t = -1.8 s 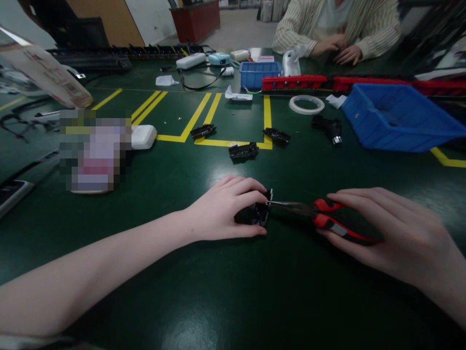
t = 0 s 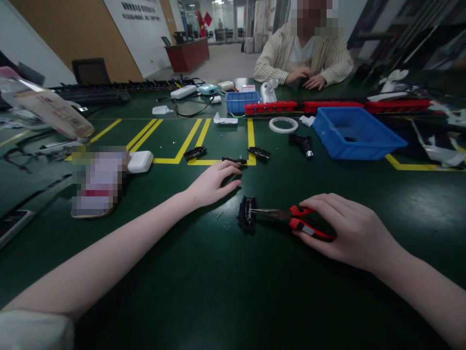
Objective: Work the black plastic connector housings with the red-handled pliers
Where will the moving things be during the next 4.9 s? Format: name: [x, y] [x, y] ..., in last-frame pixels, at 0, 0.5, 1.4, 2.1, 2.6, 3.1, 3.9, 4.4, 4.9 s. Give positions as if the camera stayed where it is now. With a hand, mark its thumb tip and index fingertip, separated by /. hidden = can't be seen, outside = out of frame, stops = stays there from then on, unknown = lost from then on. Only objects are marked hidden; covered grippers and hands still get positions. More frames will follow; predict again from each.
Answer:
red-handled needle-nose pliers: [293, 217] [292, 217] [299, 210] [296, 216] [297, 215] [298, 217] [295, 216] [297, 216] [299, 217]
left hand: [240, 183]/[243, 176] [242, 189]/[244, 186] [254, 235]/[262, 199] stops

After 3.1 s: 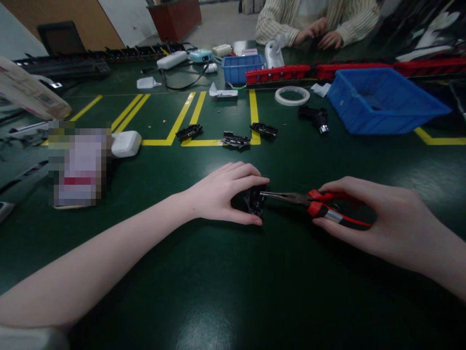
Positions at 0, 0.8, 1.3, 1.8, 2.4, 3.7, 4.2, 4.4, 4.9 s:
red-handled needle-nose pliers: [312, 202] [309, 201] [310, 201] [314, 202] [318, 196] [320, 179] [332, 187] stops
black plastic connector housing: [250, 199] [250, 199] [251, 200] [252, 200] [252, 199] [250, 194] [252, 193] [251, 191] [248, 189]
left hand: [261, 226]/[270, 183] [261, 226]/[270, 184] [262, 226]/[271, 184] [261, 226]/[271, 184] [262, 226]/[272, 184] [260, 220]/[265, 191] [258, 219]/[271, 184] [258, 217]/[272, 183] [257, 213]/[268, 178]
right hand: [318, 218]/[316, 198] [317, 217]/[314, 197] [318, 217]/[316, 197] [324, 218]/[322, 198] [327, 214]/[327, 188] [322, 196]/[323, 173] unknown

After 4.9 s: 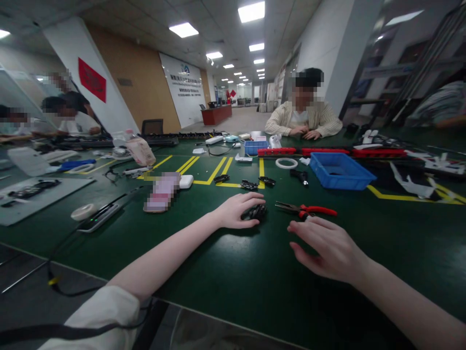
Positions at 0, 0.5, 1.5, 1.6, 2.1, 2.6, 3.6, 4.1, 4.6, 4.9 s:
red-handled needle-nose pliers: [301, 211] [301, 211] [305, 210] [304, 212] [300, 215] [296, 215] [292, 223] [289, 222] [292, 222] [284, 221]
black plastic connector housing: [255, 212] [254, 212] [262, 210] [262, 210] [259, 214] [260, 217] [263, 221] [260, 218] stops
left hand: [259, 224]/[266, 204] [259, 221]/[266, 204] [253, 216]/[266, 212] [252, 216]/[265, 212] [256, 219]/[259, 217] [261, 224]/[263, 223] [261, 227]/[264, 226] [261, 225]/[269, 215] stops
right hand: [295, 245]/[285, 227] [283, 240]/[267, 224] [303, 220]/[310, 209] [303, 219]/[312, 208] [299, 222]/[299, 209] [302, 222]/[293, 208] [285, 231]/[294, 221] [283, 228]/[291, 221] [284, 227]/[293, 221] [277, 225]/[286, 221]

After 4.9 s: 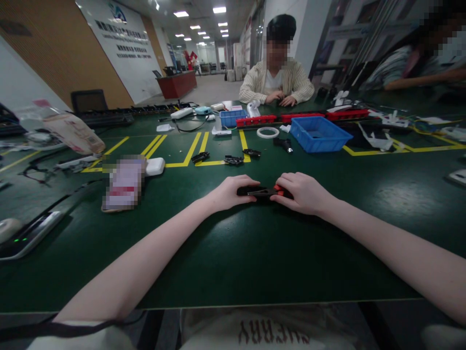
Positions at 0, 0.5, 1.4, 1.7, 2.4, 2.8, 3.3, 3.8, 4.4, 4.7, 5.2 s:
red-handled needle-nose pliers: [277, 192] [284, 187] [292, 181] stops
black plastic connector housing: [254, 193] [255, 192] [256, 193] [253, 180] [255, 185] [250, 186] [251, 188] [257, 200] [255, 201] [258, 205] [257, 204]
left hand: [255, 200]/[262, 185] [254, 200]/[260, 191] [253, 196]/[260, 190] [250, 184]/[254, 182] [250, 186]/[256, 184] [248, 189]/[254, 181] [252, 196]/[252, 184] [264, 209]/[265, 193] [264, 207]/[263, 200] [265, 218]/[265, 201] [264, 217]/[264, 200]
right hand: [271, 197]/[278, 191] [278, 193]/[284, 188] [285, 184]/[293, 181] [285, 185]/[293, 181] [284, 186]/[287, 175] [262, 207]/[256, 201] [266, 197]/[264, 199] [270, 201]/[269, 202] [267, 201]/[266, 201] [276, 198]/[270, 198] [275, 203]/[268, 201]

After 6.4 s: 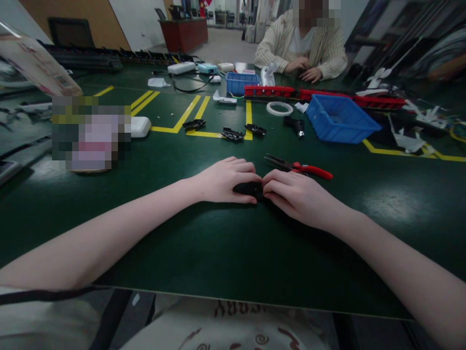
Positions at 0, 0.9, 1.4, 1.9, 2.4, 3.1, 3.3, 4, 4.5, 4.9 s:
red-handled needle-nose pliers: [296, 167] [296, 167] [296, 167] [296, 167] [289, 169] [289, 163] [291, 160] [294, 170] [283, 179] [282, 180]
black plastic connector housing: [250, 190] [258, 190] [261, 193] [261, 193] [261, 193] [261, 193] [261, 193] [248, 184] [243, 179] [243, 179]
left hand: [255, 203]/[260, 185] [252, 199]/[260, 179] [224, 193]/[231, 167] [207, 176]/[206, 175] [216, 178]/[215, 178] [257, 184]/[258, 183] [258, 183]/[260, 182] [250, 193]/[253, 179] [243, 188]/[247, 175] [243, 188]/[248, 174]
right hand: [267, 195]/[264, 196] [276, 189]/[266, 179] [277, 185]/[268, 177] [283, 181]/[277, 167] [290, 184]/[300, 168] [293, 181]/[298, 156] [294, 179]/[301, 153] [296, 184]/[299, 162] [285, 190]/[286, 170] [284, 190]/[285, 170]

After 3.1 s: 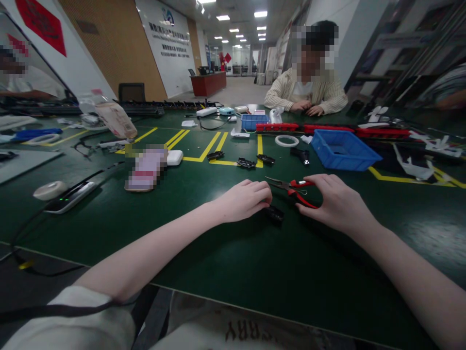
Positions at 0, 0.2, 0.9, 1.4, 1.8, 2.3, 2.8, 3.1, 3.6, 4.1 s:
red-handled needle-nose pliers: [293, 189] [294, 187] [296, 194] [287, 201] [286, 202] [286, 202] [286, 199] [283, 201] [277, 198] [274, 199]
black plastic connector housing: [273, 213] [273, 213] [260, 205] [255, 201] [255, 201] [254, 201] [248, 197] stops
left hand: [267, 205]/[268, 205] [268, 205]/[270, 204] [262, 213]/[264, 202] [255, 209]/[259, 197] [256, 208]/[260, 197] [255, 207]/[259, 197] [250, 202]/[254, 193] [251, 205]/[255, 193] [253, 207]/[256, 195] [254, 208]/[258, 197]
right hand: [300, 204]/[303, 183] [301, 202]/[305, 180] [302, 207]/[303, 188] [292, 212]/[293, 194] [292, 212]/[291, 195] [292, 212]/[290, 195] [293, 208]/[291, 193] [291, 208]/[289, 195] [291, 211]/[289, 198] [292, 214]/[288, 198]

